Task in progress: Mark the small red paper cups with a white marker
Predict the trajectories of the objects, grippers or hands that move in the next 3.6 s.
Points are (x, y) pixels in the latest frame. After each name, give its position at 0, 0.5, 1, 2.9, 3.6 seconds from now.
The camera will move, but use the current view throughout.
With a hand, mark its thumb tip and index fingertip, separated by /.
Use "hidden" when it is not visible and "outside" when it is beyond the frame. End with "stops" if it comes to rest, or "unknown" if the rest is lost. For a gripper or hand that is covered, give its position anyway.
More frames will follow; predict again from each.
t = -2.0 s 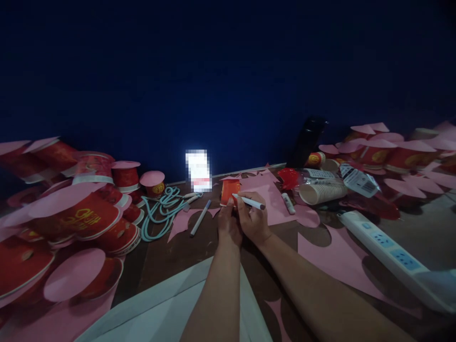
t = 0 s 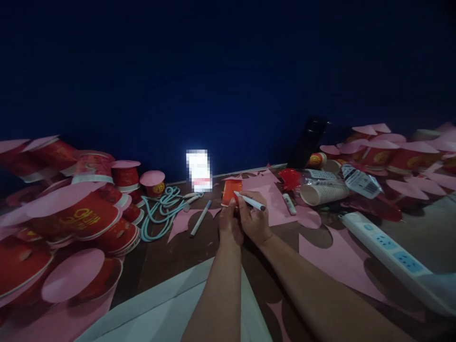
right hand: (241, 199)/(239, 195) (241, 200)/(238, 196) (245, 199)/(242, 194) (250, 197)/(247, 190) (255, 197)/(251, 189)

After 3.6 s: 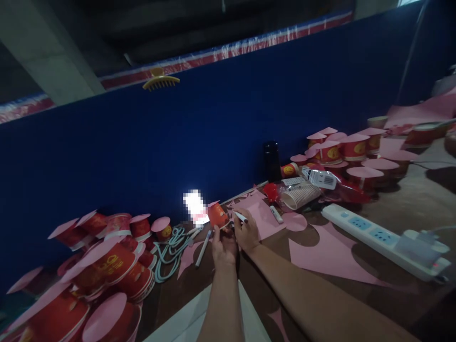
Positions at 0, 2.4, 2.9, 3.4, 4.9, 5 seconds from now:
white marker: (240, 217) (231, 225) (228, 229) (231, 226) stops
right hand: (236, 215)/(233, 210) (225, 225)/(222, 220) (222, 229)/(221, 224) (224, 227)/(222, 222) stops

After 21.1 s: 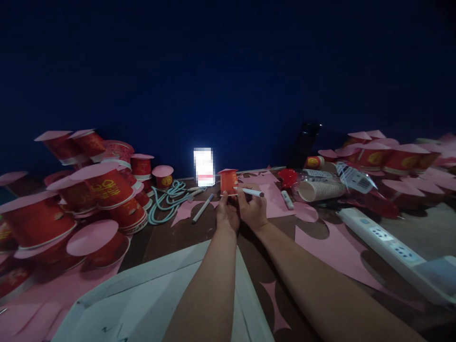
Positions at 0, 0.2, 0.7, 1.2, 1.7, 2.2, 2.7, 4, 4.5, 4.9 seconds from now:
small red paper cup with pink paper top: (229, 181) (229, 182) (228, 182) (228, 182) (229, 181) (227, 178) hidden (237, 176) (243, 176) (246, 177)
white marker: (250, 191) (252, 191) (254, 190) (251, 191) (255, 191) (257, 189) (255, 189) hidden hidden (261, 186)
right hand: (240, 189)/(240, 188) (241, 188)/(241, 187) (243, 187)/(243, 186) (242, 189)/(242, 188) (243, 187)/(242, 186) (251, 183)/(248, 179) (250, 182)/(248, 178) (244, 178)/(238, 178) unknown

